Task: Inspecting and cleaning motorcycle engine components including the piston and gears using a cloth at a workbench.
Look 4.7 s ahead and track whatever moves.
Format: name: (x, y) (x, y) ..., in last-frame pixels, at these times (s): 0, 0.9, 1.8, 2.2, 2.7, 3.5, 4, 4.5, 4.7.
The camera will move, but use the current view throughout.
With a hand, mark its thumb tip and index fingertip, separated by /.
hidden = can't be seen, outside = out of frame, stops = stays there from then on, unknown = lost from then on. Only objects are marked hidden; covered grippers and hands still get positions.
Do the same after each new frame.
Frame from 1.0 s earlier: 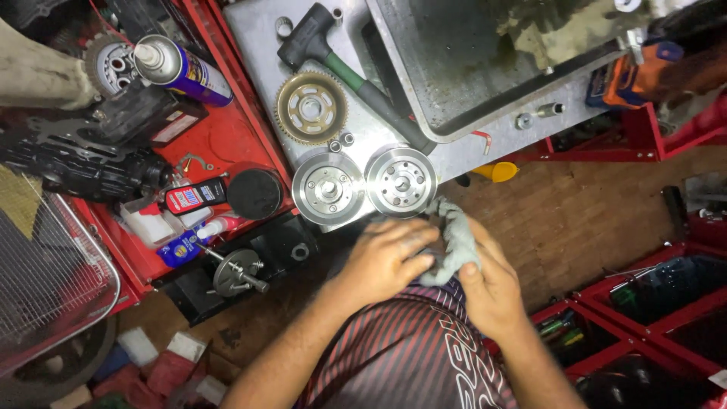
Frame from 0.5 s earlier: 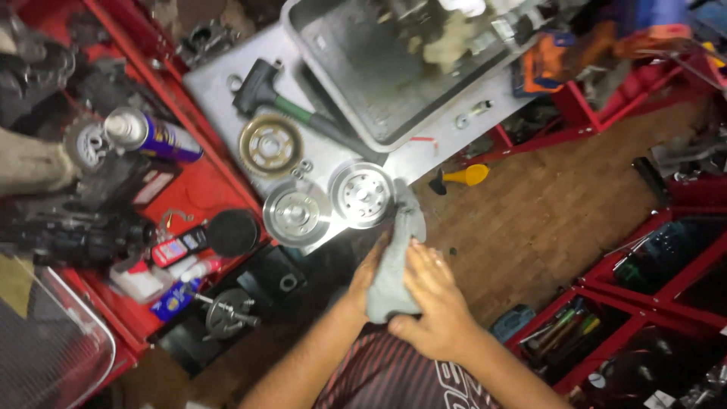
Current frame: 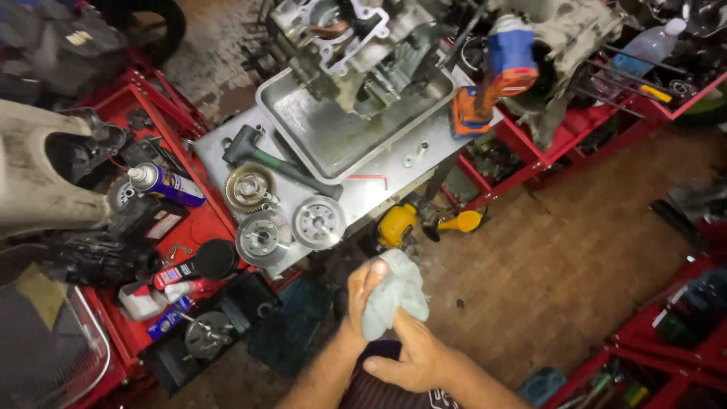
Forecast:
grey cloth rag: (394, 293) (405, 300) (341, 202) (387, 176) (399, 173) (366, 168) (363, 189) (379, 151) (360, 172)
left hand: (380, 262)/(391, 284) (408, 277)/(404, 268) (329, 191)/(340, 201) (394, 172)/(380, 189) (377, 186)/(396, 171) (388, 153)/(386, 162) (375, 182)/(366, 175) (353, 156)/(352, 161) (365, 165)/(358, 175)
right hand: (370, 362)/(372, 309) (407, 328)/(396, 293) (367, 193)/(367, 172) (378, 176)/(368, 142) (400, 143)/(388, 151) (365, 134)/(365, 156) (368, 127)/(354, 141) (393, 152)/(391, 160) (364, 145)/(358, 156)

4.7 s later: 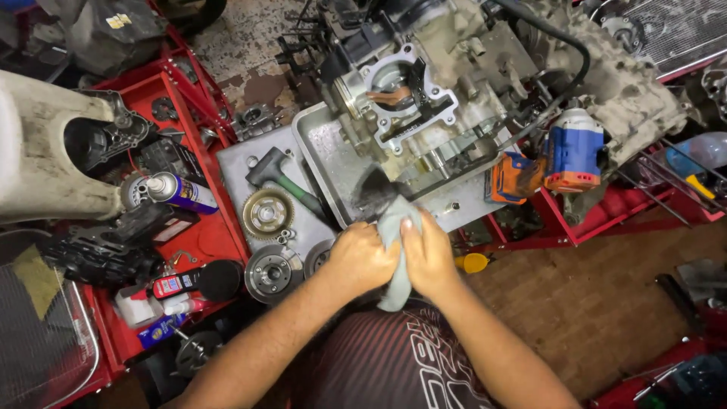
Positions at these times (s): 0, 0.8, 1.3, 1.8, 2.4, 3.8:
grey cloth rag: (396, 248) (434, 248) (430, 297) (470, 349) (404, 407) (340, 335)
left hand: (403, 242)/(393, 249) (419, 246)/(422, 247) (410, 304)/(428, 297) (457, 371)/(476, 358) (415, 399)/(419, 385) (350, 338)/(344, 349)
right hand: (407, 222)/(397, 228) (438, 213)/(430, 219) (444, 265)/(434, 262) (487, 316)/(470, 309) outside (355, 341)/(352, 339)

